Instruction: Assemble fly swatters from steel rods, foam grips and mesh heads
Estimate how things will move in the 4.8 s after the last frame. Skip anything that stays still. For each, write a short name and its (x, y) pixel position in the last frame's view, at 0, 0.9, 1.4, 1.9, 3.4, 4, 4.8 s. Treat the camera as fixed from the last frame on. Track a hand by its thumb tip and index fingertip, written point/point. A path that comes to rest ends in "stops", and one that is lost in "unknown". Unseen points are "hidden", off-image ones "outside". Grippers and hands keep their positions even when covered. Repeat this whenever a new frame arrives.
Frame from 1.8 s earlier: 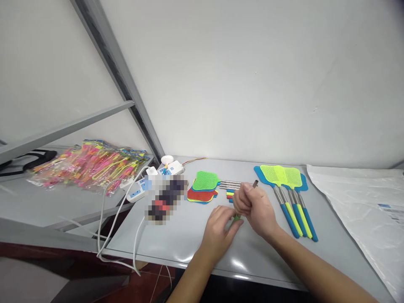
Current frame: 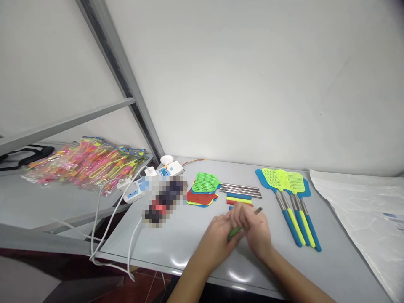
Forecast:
green foam grip: (234, 233) (263, 223) (221, 252) (201, 235) (211, 277) (255, 241) (288, 214)
steel rod: (252, 215) (287, 211) (223, 213) (198, 203) (225, 228) (255, 209) (281, 193)
green mesh swatter head: (206, 183) (206, 183) (206, 183) (204, 182) (241, 174) (236, 178) (263, 162)
left hand: (240, 234)/(242, 231) (247, 228)/(248, 244) (222, 215)/(230, 229) (198, 204)/(207, 205) (221, 226)/(229, 247) unknown
right hand: (245, 207)/(248, 228) (291, 196)/(284, 211) (230, 190)/(215, 194) (203, 188)/(210, 173) (242, 179)/(239, 176) (233, 186)/(236, 191) (293, 226)/(283, 215)

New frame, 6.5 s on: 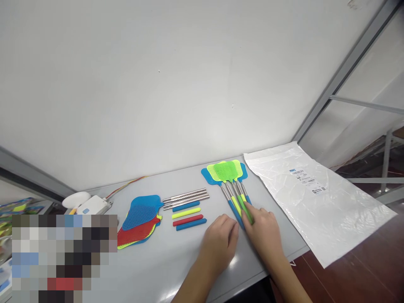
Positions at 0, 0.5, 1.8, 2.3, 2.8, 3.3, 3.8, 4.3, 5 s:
blue foam grip: (191, 224) (191, 224) (191, 224) (193, 232) (193, 243) (176, 264) (184, 258) hidden hidden
steel rod: hidden hidden (179, 204) (179, 172) (221, 212) (207, 247) (167, 261) (168, 255) (159, 265)
left hand: (236, 227)/(238, 235) (236, 226)/(238, 235) (175, 248)/(181, 238) (178, 247)/(181, 244) (185, 258)/(186, 254) (177, 266)/(183, 258) (179, 266)/(189, 258) (171, 262)/(183, 245) (172, 266)/(184, 260)
right hand: (245, 212)/(244, 205) (246, 217)/(245, 207) (172, 200)/(173, 203) (174, 177)/(173, 173) (225, 190)/(223, 206) (221, 212)/(215, 243) (167, 234)/(172, 268) (154, 254)/(167, 274) (146, 268)/(143, 283)

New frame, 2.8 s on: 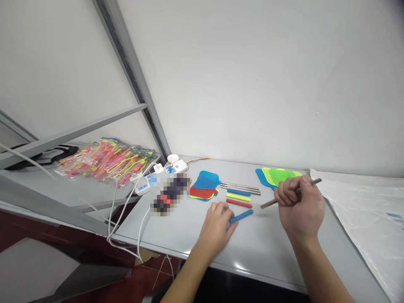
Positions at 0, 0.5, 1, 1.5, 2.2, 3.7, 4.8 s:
blue foam grip: (241, 216) (230, 221) (234, 221) hidden hidden (212, 217) (215, 216)
steel rod: (291, 194) (277, 209) (247, 201) (236, 205) (227, 209) (213, 199) (217, 200)
blue mesh swatter head: (206, 180) (206, 180) (206, 180) (206, 180) (206, 180) (220, 163) (220, 167)
left hand: (235, 221)/(236, 219) (234, 220)/(238, 218) (233, 222)/(241, 221) (231, 214)/(239, 210) (229, 218)/(237, 221) (215, 207)/(220, 213) (218, 210)/(223, 214)
right hand: (301, 178)/(295, 189) (296, 189)/(286, 208) (250, 186)/(250, 207) (228, 200)/(232, 217) (220, 205)/(216, 214) (229, 164)/(232, 163) (231, 169)/(231, 165)

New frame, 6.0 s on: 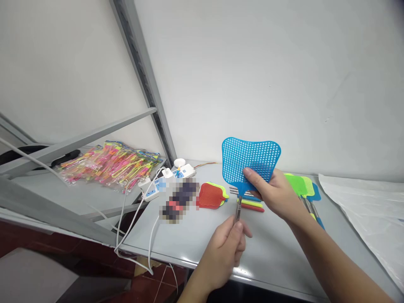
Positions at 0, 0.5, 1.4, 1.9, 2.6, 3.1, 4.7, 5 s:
blue foam grip: hidden hidden (321, 223) (332, 221) (330, 228) (313, 244) (281, 232) (306, 240)
steel rod: (239, 210) (236, 215) (307, 196) (322, 198) (312, 199) (253, 186) (286, 203) (311, 206)
blue mesh swatter head: (249, 162) (249, 171) (295, 158) (314, 174) (294, 165) (215, 134) (294, 165) (317, 173)
left hand: (240, 222)/(247, 238) (242, 222)/(239, 243) unknown
right hand: (245, 172)/(253, 186) (244, 179)/(251, 193) (319, 225)/(312, 219) (331, 223)/(328, 222) (325, 230)/(322, 222) (309, 238)/(305, 246) (281, 208)/(269, 213) (309, 208)/(298, 216)

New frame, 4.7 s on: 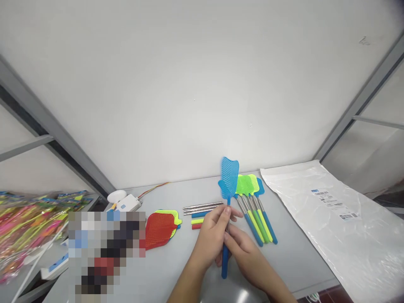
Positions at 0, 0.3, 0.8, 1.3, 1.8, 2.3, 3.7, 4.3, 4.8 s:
blue foam grip: (225, 259) (253, 250) (265, 227) hidden hidden hidden hidden hidden (266, 228)
steel rod: (228, 220) (253, 211) (255, 201) (257, 205) stops
blue mesh swatter head: (229, 177) (252, 177) (247, 183) (249, 186) stops
red foam grip: (198, 226) (198, 226) (198, 226) (198, 226) (198, 226) (198, 226) (204, 248) hidden hidden
steel rod: hidden hidden hidden hidden (200, 210) (198, 209) (203, 217) (208, 217) (203, 221)
right hand: (222, 229)/(215, 237) (250, 215)/(246, 224) (256, 204)/(258, 203) (253, 201)/(255, 202) (194, 206)/(196, 207) (191, 208)/(195, 209) (209, 187)/(214, 216) (209, 193)/(217, 220) (190, 220)/(205, 233)

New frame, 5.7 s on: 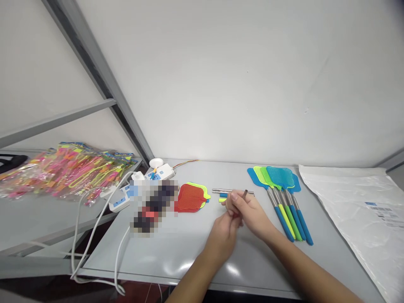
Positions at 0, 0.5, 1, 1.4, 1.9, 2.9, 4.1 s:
red foam grip: hidden (222, 224) (202, 232) (164, 277) (174, 265) (211, 251) (222, 249)
steel rod: (242, 200) (226, 212) (203, 218) (166, 226) (176, 216) (218, 214) (212, 204)
red mesh swatter head: (190, 198) (190, 198) (190, 198) (187, 204) (196, 184) (232, 169) (203, 163)
left hand: (236, 216)/(242, 223) (224, 225)/(231, 234) (205, 228)/(211, 239) (165, 231)/(173, 253) (173, 222)/(188, 232) (212, 222)/(222, 242) (214, 208)/(224, 220)
right hand: (232, 192)/(239, 210) (232, 173)/(237, 194) (203, 179)/(204, 198) (183, 217)/(187, 190) (202, 193)/(197, 189) (241, 176)/(243, 168) (241, 196)/(234, 190)

